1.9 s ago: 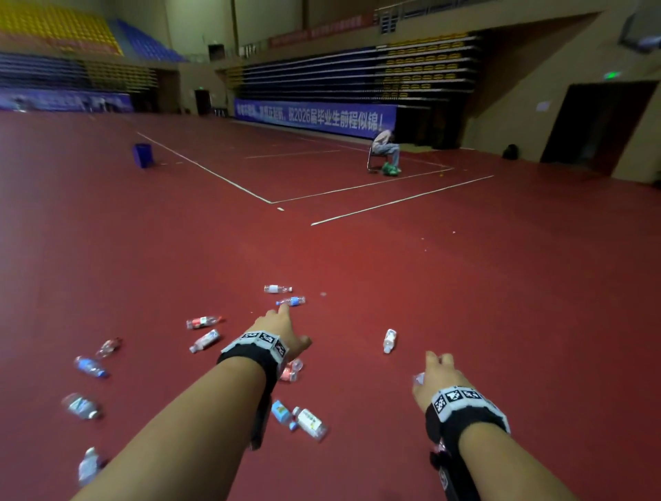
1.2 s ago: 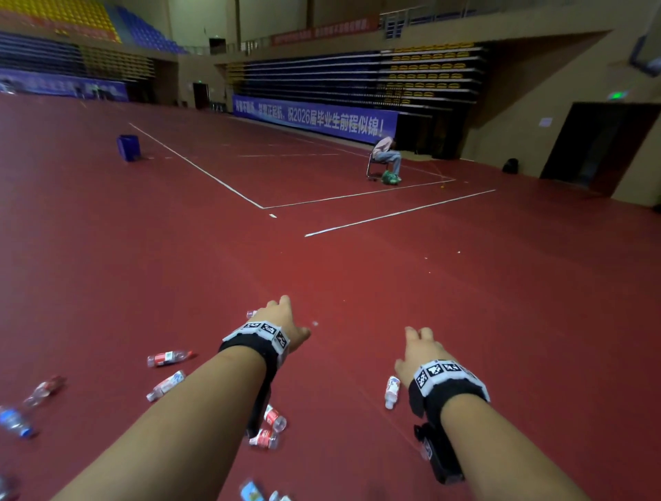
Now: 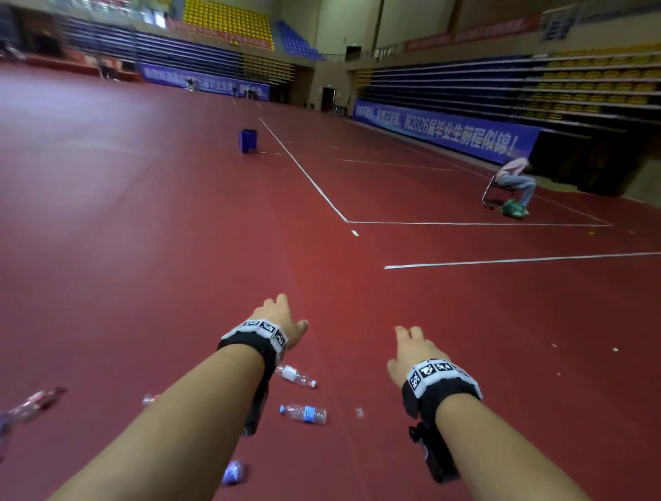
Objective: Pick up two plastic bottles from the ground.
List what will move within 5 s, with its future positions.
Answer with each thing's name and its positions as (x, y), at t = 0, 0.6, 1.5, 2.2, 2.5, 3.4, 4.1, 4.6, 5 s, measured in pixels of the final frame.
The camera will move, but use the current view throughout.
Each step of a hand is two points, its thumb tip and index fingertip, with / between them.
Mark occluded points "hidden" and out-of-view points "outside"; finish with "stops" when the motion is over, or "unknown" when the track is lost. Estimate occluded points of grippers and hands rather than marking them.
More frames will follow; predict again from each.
clear bottle with white and red label: (296, 376) (296, 376) (296, 376) (294, 374) (292, 373) (274, 362) (269, 354) (182, 336) outside
clear bottle with blue cap and blue label: (305, 414) (305, 414) (305, 414) (305, 414) (305, 414) (302, 412) (290, 388) (180, 384) outside
left hand: (304, 320)/(281, 304) (313, 262)/(298, 253) (274, 292)/(257, 295) (305, 400)/(283, 413) (302, 397)/(280, 413) (295, 383)/(281, 411) (279, 366)/(278, 379) (197, 352)/(185, 377) (42, 320)/outside
right hand: (396, 357)/(398, 325) (367, 285)/(370, 270) (295, 288)/(292, 276) unknown

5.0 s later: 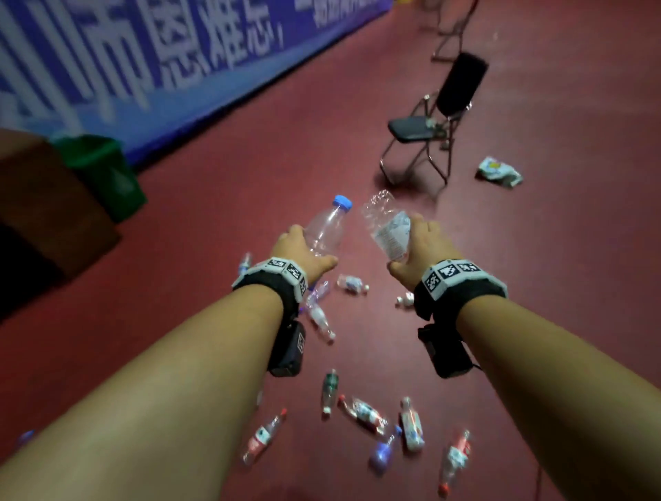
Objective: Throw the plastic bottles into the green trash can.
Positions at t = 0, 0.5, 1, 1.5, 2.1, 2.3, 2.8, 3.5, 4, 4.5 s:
clear bottle with white and red label: (391, 228) (232, 111) (84, 47) (71, 65) (57, 50) (36, 36) (32, 41) (16, 37) (3, 32) (25, 64)
clear bottle with blue cap and blue label: (318, 240) (97, 130) outside outside outside outside outside outside outside outside
left hand: (338, 259)/(307, 236) (135, 153)/(76, 135) outside outside (0, 74)/outside outside outside outside outside outside
right hand: (390, 266)/(411, 220) (248, 145)/(248, 76) (102, 84)/(98, 17) (88, 89)/(83, 49) (72, 69)/(63, 39) (51, 55)/(44, 27) (47, 55)/(41, 31) (29, 51)/(22, 30) (14, 45)/(10, 26) (30, 72)/(32, 62)

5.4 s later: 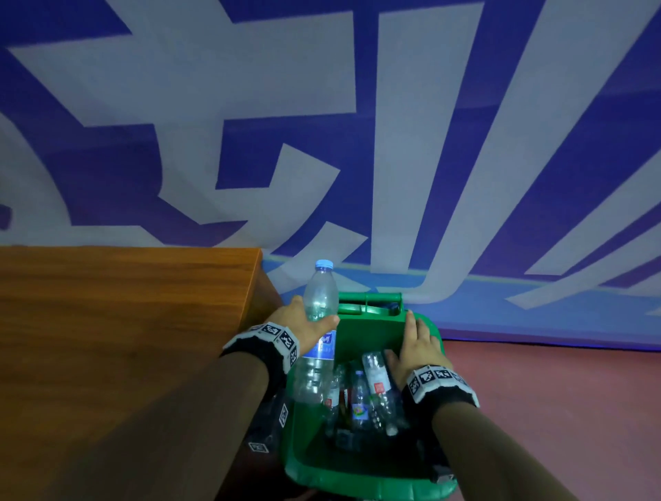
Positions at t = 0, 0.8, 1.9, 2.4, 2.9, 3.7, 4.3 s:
clear bottle with blue cap and blue label: (317, 332) (336, 436) hidden hidden hidden hidden hidden
left hand: (338, 318)/(308, 310) (340, 338)/(295, 302) unknown
right hand: (386, 345)/(413, 308) (407, 375)/(430, 327) unknown

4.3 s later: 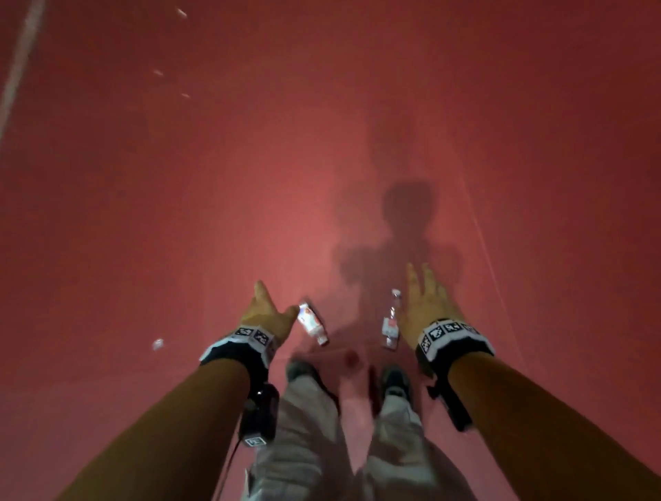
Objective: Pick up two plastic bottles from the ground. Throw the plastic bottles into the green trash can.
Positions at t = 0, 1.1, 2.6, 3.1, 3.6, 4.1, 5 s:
clear bottle with white cap: (391, 320) (393, 324) (391, 279) outside hidden hidden hidden
bottle with colorful illustrated white label: (312, 323) (312, 323) (320, 280) outside hidden hidden hidden
left hand: (295, 305)/(254, 280) (312, 334)/(293, 310) (333, 285)/(314, 272) (651, 108)/outside unknown
right hand: (403, 306)/(415, 260) (384, 341)/(400, 324) (391, 301)/(400, 263) outside unknown

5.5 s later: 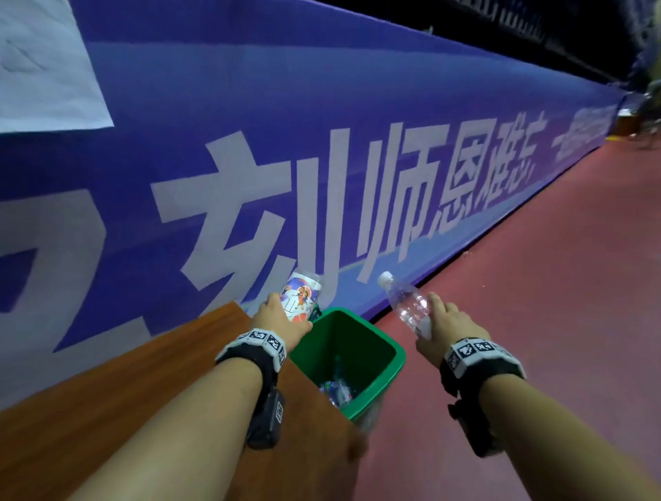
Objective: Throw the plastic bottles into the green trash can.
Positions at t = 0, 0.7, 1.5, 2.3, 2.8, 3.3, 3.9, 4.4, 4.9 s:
clear bottle with white cap: (411, 309) (357, 297) (360, 304) hidden hidden hidden hidden hidden hidden
bottle with colorful illustrated white label: (299, 301) (316, 296) (327, 284) hidden hidden hidden hidden hidden hidden
left hand: (310, 325)/(281, 304) (328, 301)/(308, 302) (340, 285)/(321, 290) (332, 344)/(275, 383) unknown
right hand: (419, 335)/(431, 289) (362, 306)/(368, 287) (359, 295)/(358, 273) (365, 351)/(317, 301) unknown

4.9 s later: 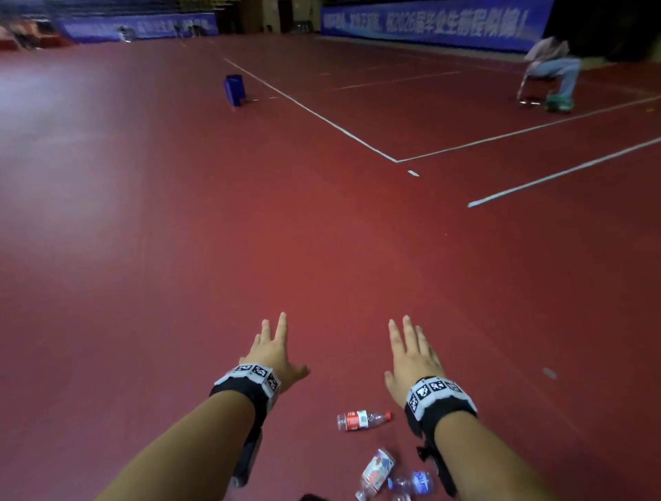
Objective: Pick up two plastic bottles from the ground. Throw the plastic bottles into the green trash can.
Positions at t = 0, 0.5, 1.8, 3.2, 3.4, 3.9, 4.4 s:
clear bottle with red cap and red label: (364, 419) (364, 419) (364, 419) outside hidden hidden hidden
left hand: (309, 368)/(281, 311) (343, 325)/(351, 289) (360, 413)/(362, 401) unknown
right hand: (388, 369)/(395, 317) (407, 391)/(449, 378) (359, 470)/(382, 484) unknown

